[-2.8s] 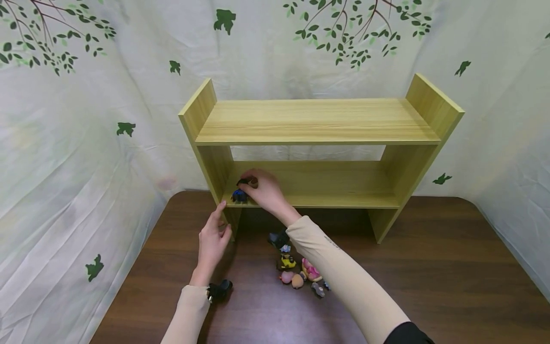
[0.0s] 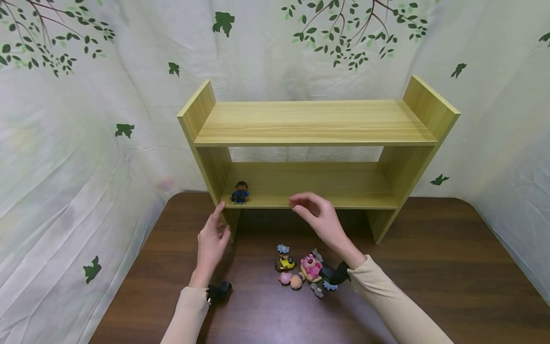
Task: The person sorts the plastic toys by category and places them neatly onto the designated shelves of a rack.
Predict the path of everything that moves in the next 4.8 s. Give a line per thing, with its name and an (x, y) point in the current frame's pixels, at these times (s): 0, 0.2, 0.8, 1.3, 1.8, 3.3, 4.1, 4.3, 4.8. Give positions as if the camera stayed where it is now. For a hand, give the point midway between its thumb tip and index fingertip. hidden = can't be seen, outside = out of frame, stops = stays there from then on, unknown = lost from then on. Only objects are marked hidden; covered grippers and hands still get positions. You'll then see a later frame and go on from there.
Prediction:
pink bear toy on cream base: (311, 268) (311, 268) (311, 268) (311, 268) (311, 268) (310, 261) (301, 245) (299, 240) (290, 228)
right hand: (285, 204) (289, 210) (298, 233) (302, 251) (302, 264) (299, 259) (292, 242) (290, 238) (281, 226)

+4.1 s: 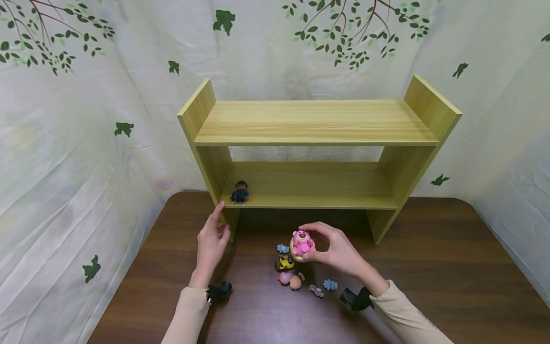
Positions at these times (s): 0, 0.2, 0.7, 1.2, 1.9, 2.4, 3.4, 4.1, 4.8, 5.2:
pink bear toy on cream base: (302, 246) (299, 240) (291, 229) (285, 218) (281, 212) (276, 203) (271, 190) stops
right hand: (292, 242) (290, 238) (281, 226) (275, 216) (271, 207) (267, 199) (262, 186) (260, 185) (263, 185) (272, 188)

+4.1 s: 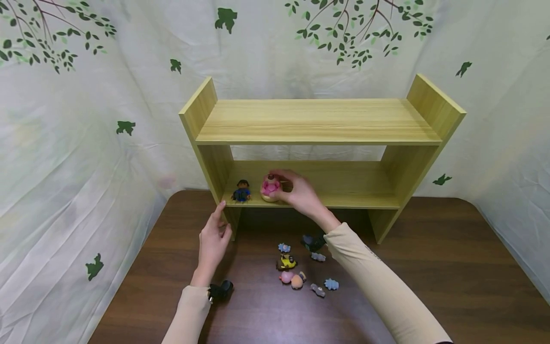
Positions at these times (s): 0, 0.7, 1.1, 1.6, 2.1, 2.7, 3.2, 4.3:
right hand: (262, 184) (264, 184) (274, 187) (285, 195) (292, 206) (290, 232) (288, 253) (287, 283)

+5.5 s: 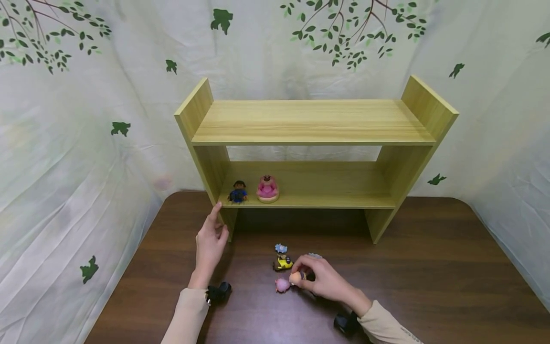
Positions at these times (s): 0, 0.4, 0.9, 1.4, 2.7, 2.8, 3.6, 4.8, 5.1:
small doll with peach-colored head: (296, 278) (296, 270) (299, 255) (301, 246) (304, 227) (304, 225) (307, 206) (300, 192) (299, 191)
right hand: (287, 278) (285, 269) (290, 252) (293, 246) (296, 223) (296, 222) (297, 203) (289, 189) (288, 188)

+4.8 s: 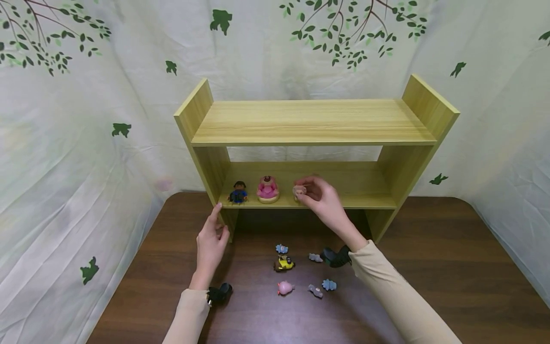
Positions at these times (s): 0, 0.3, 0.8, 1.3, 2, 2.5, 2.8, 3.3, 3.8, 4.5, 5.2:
right hand: (289, 190) (288, 188) (289, 188) (289, 188) (297, 188) (308, 196) (308, 203) (299, 223) (287, 247) (280, 274) (276, 285)

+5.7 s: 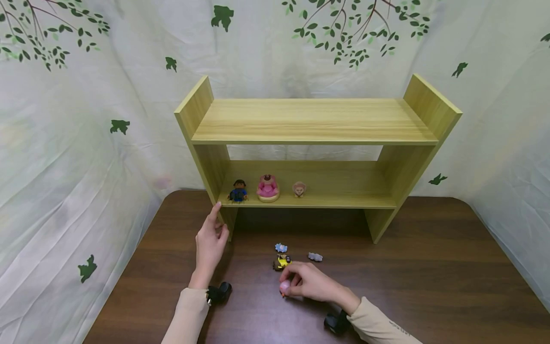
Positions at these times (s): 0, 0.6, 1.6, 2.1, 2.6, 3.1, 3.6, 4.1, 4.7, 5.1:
small round light pink toy: (284, 288) (288, 283) (289, 283) (293, 273) (299, 262) (304, 257) (304, 257) (306, 256) (310, 248) (313, 242)
right hand: (273, 287) (277, 283) (278, 284) (283, 272) (289, 260) (292, 255) (293, 255) (294, 254) (298, 246) (303, 242)

